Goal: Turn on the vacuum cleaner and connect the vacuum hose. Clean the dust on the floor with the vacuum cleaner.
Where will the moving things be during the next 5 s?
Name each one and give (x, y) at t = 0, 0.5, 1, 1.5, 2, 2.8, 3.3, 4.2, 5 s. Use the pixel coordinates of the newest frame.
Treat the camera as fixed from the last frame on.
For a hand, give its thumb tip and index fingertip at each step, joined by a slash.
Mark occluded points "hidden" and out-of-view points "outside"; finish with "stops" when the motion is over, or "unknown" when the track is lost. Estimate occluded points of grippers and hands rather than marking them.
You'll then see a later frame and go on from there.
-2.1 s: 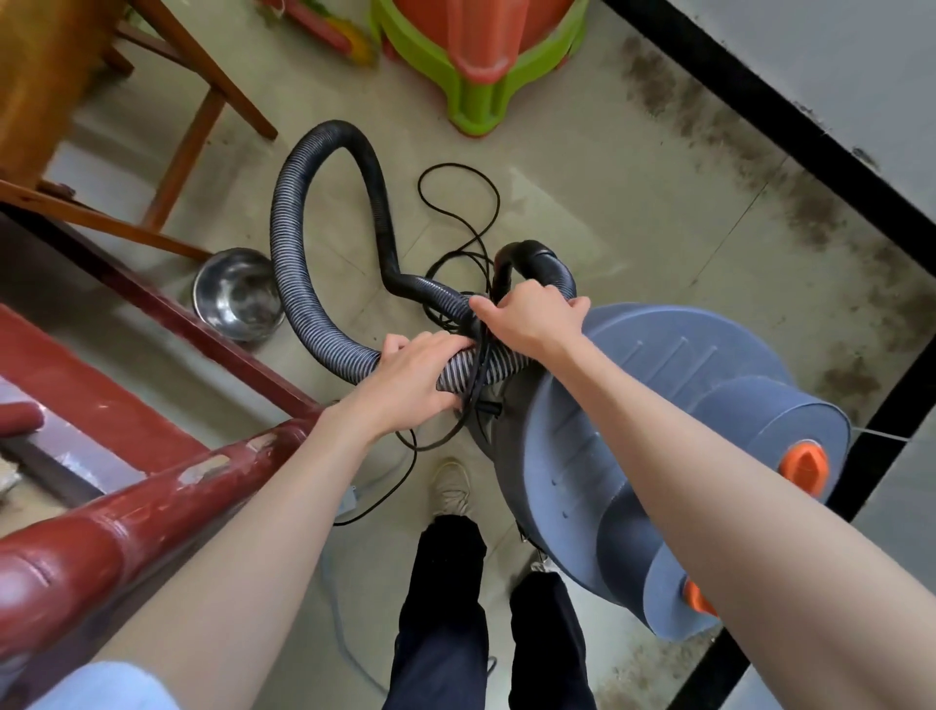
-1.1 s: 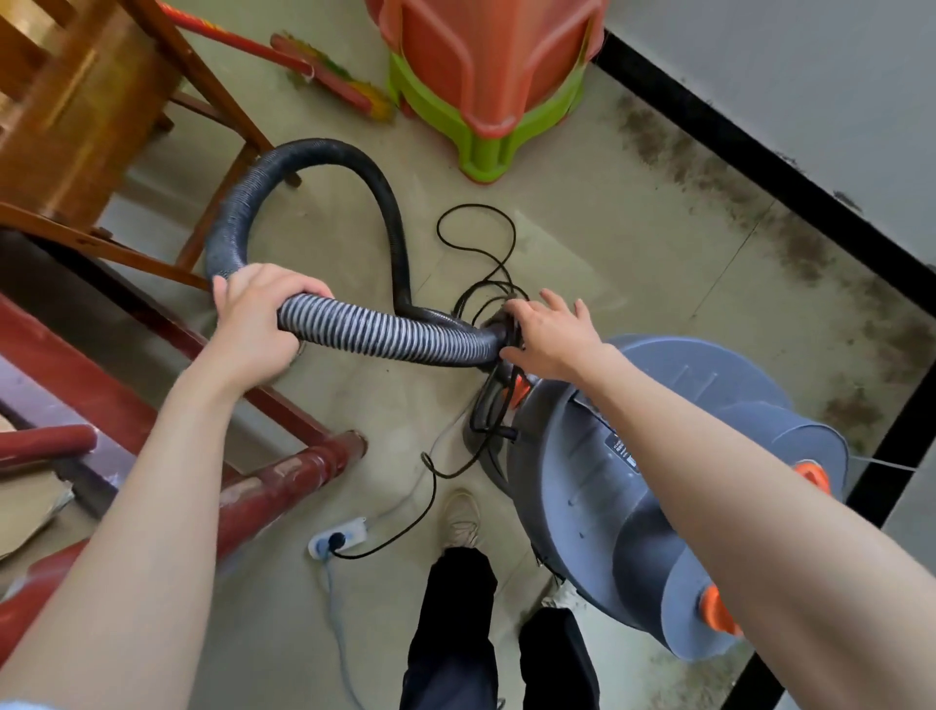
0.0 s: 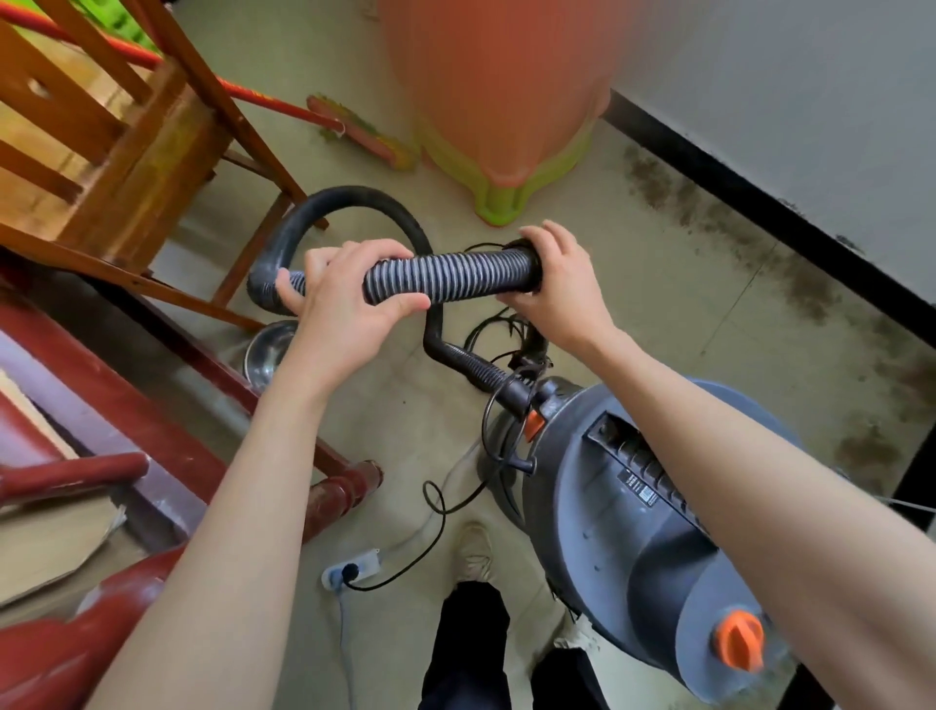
black ribbed vacuum hose with brush nozzle: (402, 278) (502, 227) (862, 244) outside outside outside outside (795, 301) (723, 297)
left hand: (418, 289)/(405, 249) (524, 235)/(511, 183) (765, 299)/(812, 181) outside outside outside outside (762, 185)/(774, 186) (629, 216)/(643, 218)
right hand: (502, 292)/(522, 236) (730, 119)/(667, 162) outside unknown

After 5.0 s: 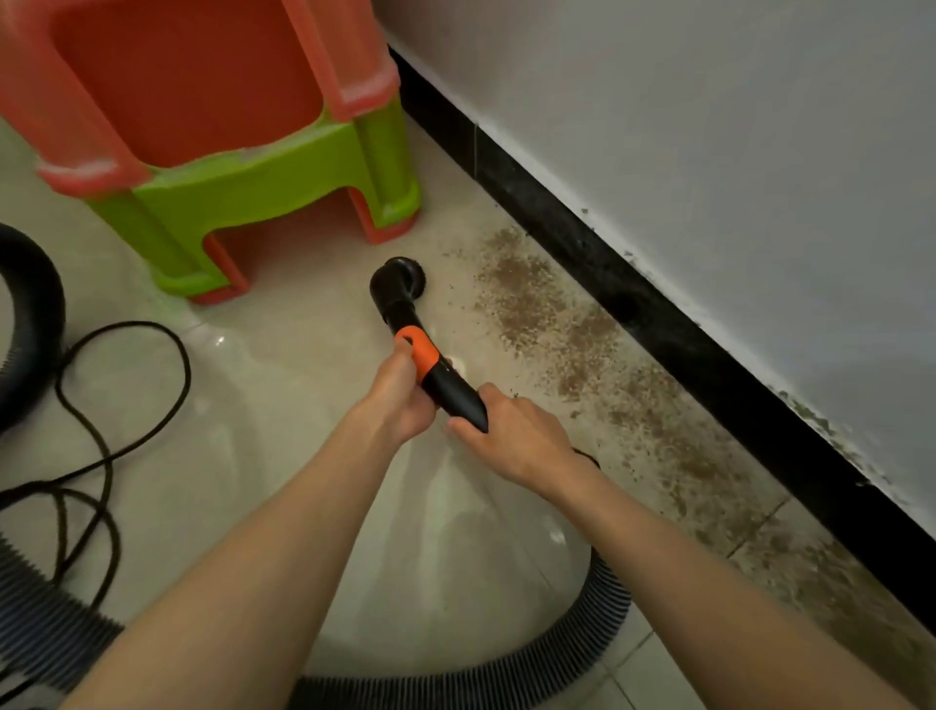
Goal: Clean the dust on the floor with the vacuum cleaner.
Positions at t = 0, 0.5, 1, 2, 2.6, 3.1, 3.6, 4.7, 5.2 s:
black ribbed vacuum hose with brush nozzle: (585, 629) (562, 537) (566, 509) (554, 566) (573, 555) (575, 639) (617, 605) (594, 699) (632, 647)
left hand: (409, 336)/(437, 348) (439, 279)/(456, 286) (476, 269)/(507, 290) (414, 323)/(447, 340) (491, 284)/(513, 310) (433, 349)/(467, 366) (523, 310)/(544, 333) (448, 371)/(479, 389) (528, 332)/(549, 356)
right hand: (448, 411)/(476, 405) (487, 406)/(503, 401) (511, 351)/(522, 357) (468, 412)/(472, 415) (520, 377)/(534, 401) (485, 450)/(492, 459) (557, 411)/(566, 432) (491, 483)/(508, 499) (562, 438)/(575, 462)

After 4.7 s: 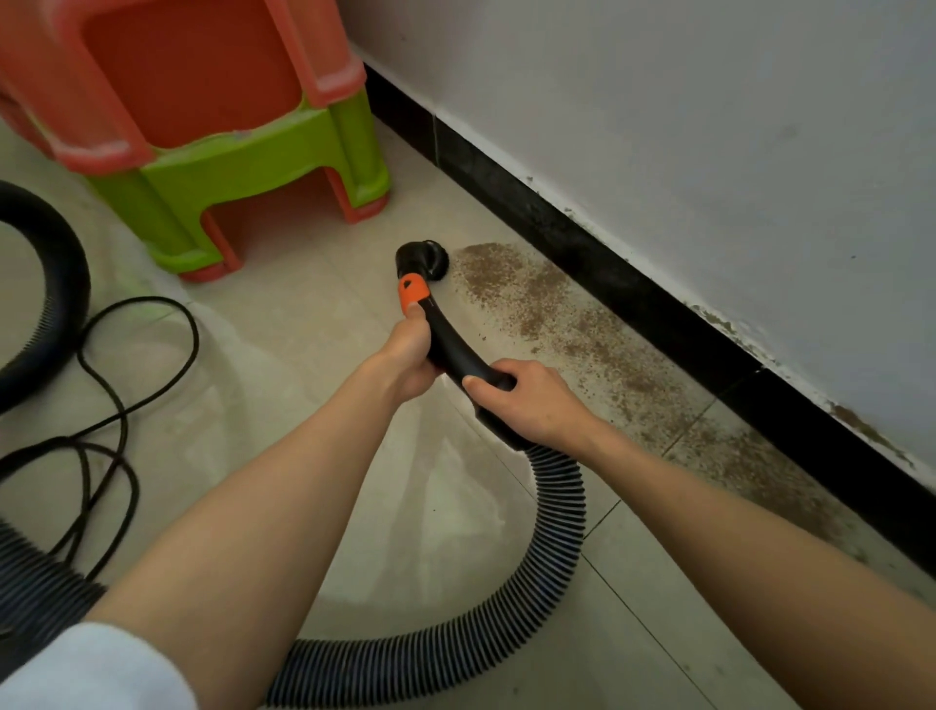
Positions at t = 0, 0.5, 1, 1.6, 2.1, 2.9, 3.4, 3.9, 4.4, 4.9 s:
black ribbed vacuum hose with brush nozzle: (556, 542) (585, 504) (548, 513) (553, 541) (535, 532) (567, 577) (601, 576) (551, 566) (558, 632) (608, 628)
left hand: (421, 301)/(449, 322) (486, 269)/(506, 294) (448, 276)/(467, 299) (465, 285)/(488, 314) (491, 274)/(514, 304) (441, 316)/(467, 341) (523, 305)/(540, 334) (445, 306)/(459, 330) (428, 353)/(451, 375) (518, 342)/(536, 371)
right hand: (460, 373)/(477, 394) (517, 343)/(530, 366) (481, 348)/(489, 369) (492, 364)/(502, 384) (500, 350)/(511, 378) (476, 396)/(490, 409) (546, 392)/(555, 416) (481, 391)/(489, 408) (471, 446)/(479, 455) (544, 437)/(549, 455)

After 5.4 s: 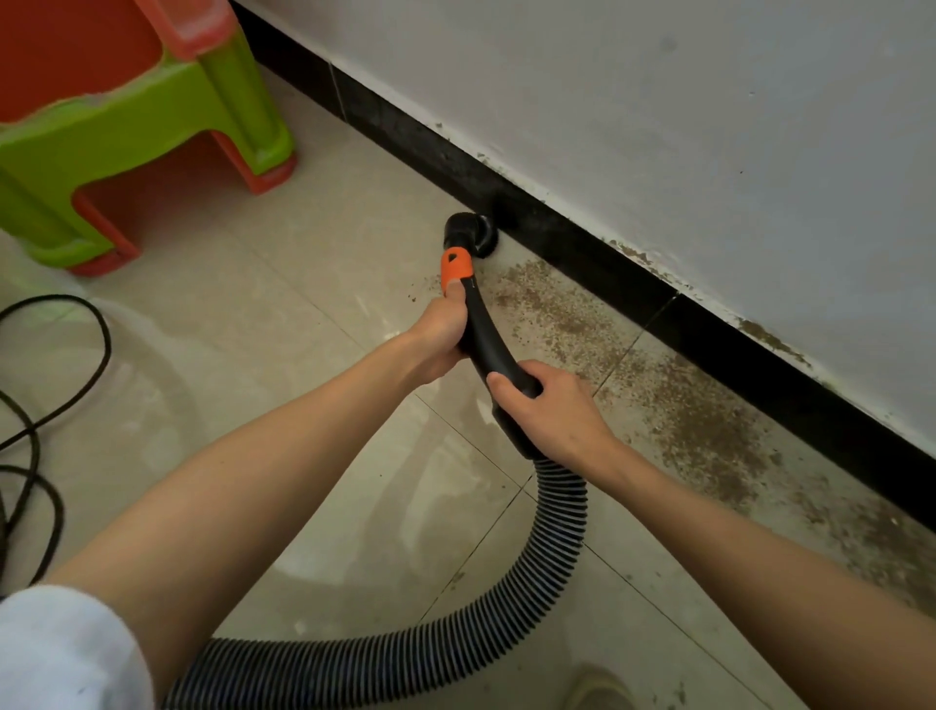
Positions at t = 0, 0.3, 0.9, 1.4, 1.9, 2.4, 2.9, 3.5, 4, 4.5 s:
black ribbed vacuum hose with brush nozzle: (554, 542) (509, 564) (595, 611) (603, 598) (509, 611) (566, 689) (616, 686) (567, 651) (571, 681) (658, 638)
left hand: (458, 280)/(480, 306) (362, 310)/(388, 332) (459, 334)/(487, 358) (507, 316)/(526, 342) (301, 372)/(335, 391) (388, 386)/(421, 404) (473, 360)/(498, 390) (459, 352)/(482, 377) (460, 362)/(480, 385) (547, 348)/(561, 371)
right hand: (488, 372)/(497, 390) (407, 400)/(424, 415) (504, 432)/(513, 438) (538, 416)/(545, 426) (376, 462)/(392, 473) (453, 496)/(466, 502) (522, 476)/(533, 488) (495, 463)/(511, 475) (500, 481)/(512, 491) (592, 458)/(597, 465)

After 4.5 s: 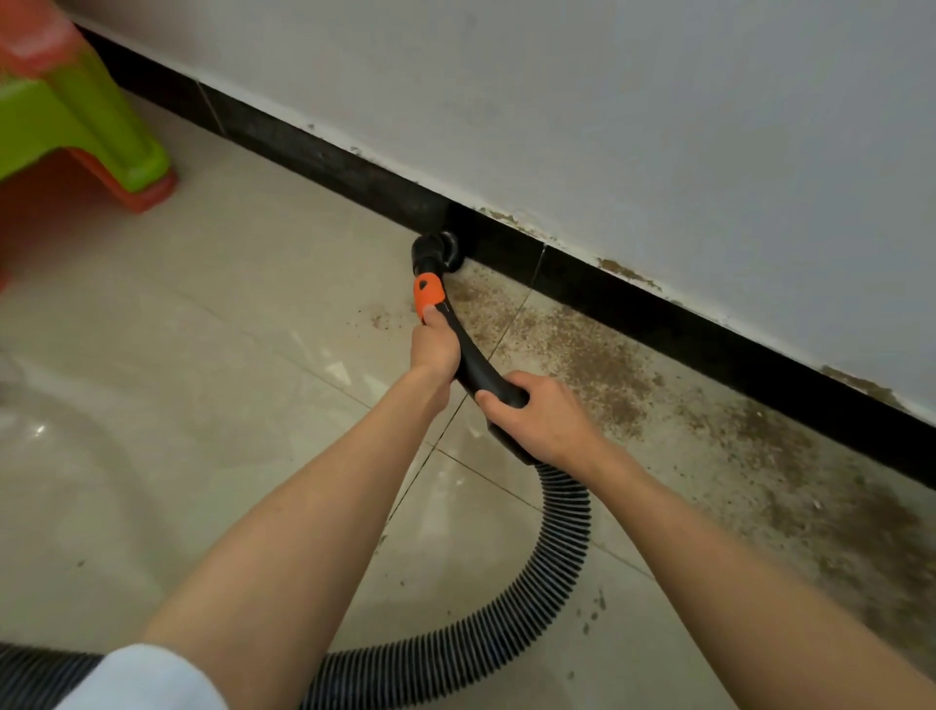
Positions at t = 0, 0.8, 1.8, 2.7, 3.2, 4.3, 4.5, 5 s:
black ribbed vacuum hose with brush nozzle: (562, 545) (515, 639) (546, 605) (626, 650) (601, 628) outside (647, 678) (617, 653)
left hand: (428, 305)/(451, 330) (311, 397)/(340, 412) (400, 345)/(423, 366) (460, 365)/(474, 384) (481, 345)/(495, 366) (485, 400)/(495, 417) (512, 375)/(523, 393) (507, 355)/(518, 377)
right hand: (475, 390)/(487, 401) (386, 489)/(404, 495) (451, 436)/(463, 450) (524, 469)/(536, 484) (526, 444)/(534, 459) (549, 518)/(558, 535) (562, 481)/(569, 497) (545, 459)/(553, 477)

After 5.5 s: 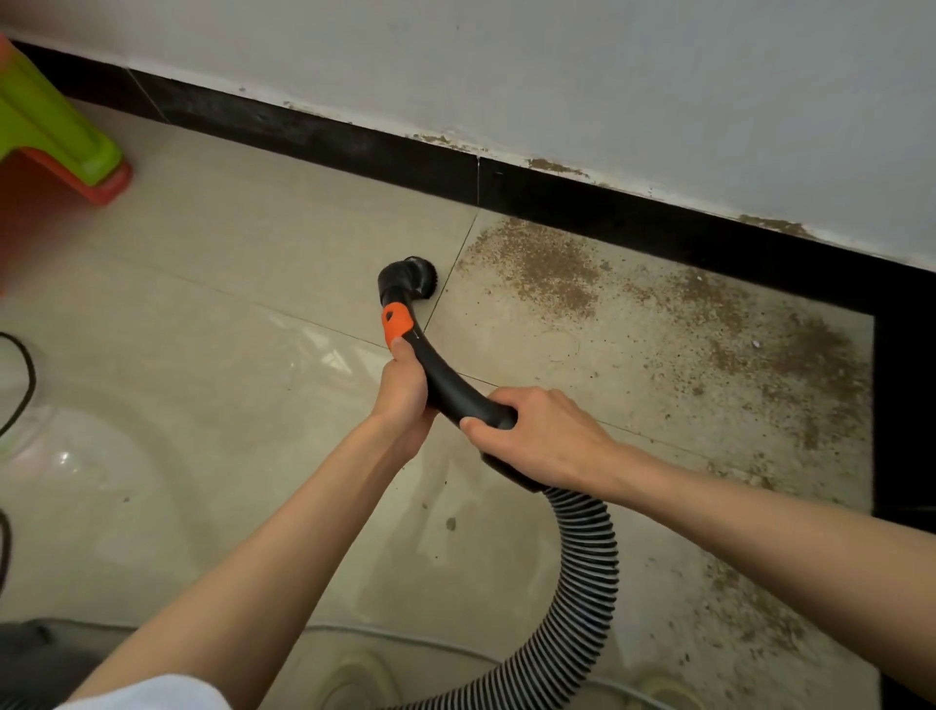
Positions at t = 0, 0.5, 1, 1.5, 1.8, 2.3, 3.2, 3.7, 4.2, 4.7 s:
black ribbed vacuum hose with brush nozzle: (586, 574) (619, 533) (614, 469) (574, 463) (551, 418) (648, 456) (678, 539) (671, 595) (649, 504) (616, 571)
left hand: (405, 334)/(438, 353) (458, 295)/(486, 317) (480, 246)/(498, 268) (405, 252)/(434, 268) (390, 185)/(422, 208) (475, 210)/(498, 230) (502, 272)/(523, 292) (472, 344)/(499, 361) (505, 276)/(524, 294) (468, 315)/(487, 333)
right hand: (460, 416)/(482, 430) (507, 373)/(524, 389) (527, 314)/(540, 333) (466, 316)/(483, 330) (449, 256)/(468, 270) (543, 289)/(556, 299) (571, 364)/(581, 371) (543, 430)/(552, 431) (559, 349)/(571, 362) (525, 401)/(535, 411)

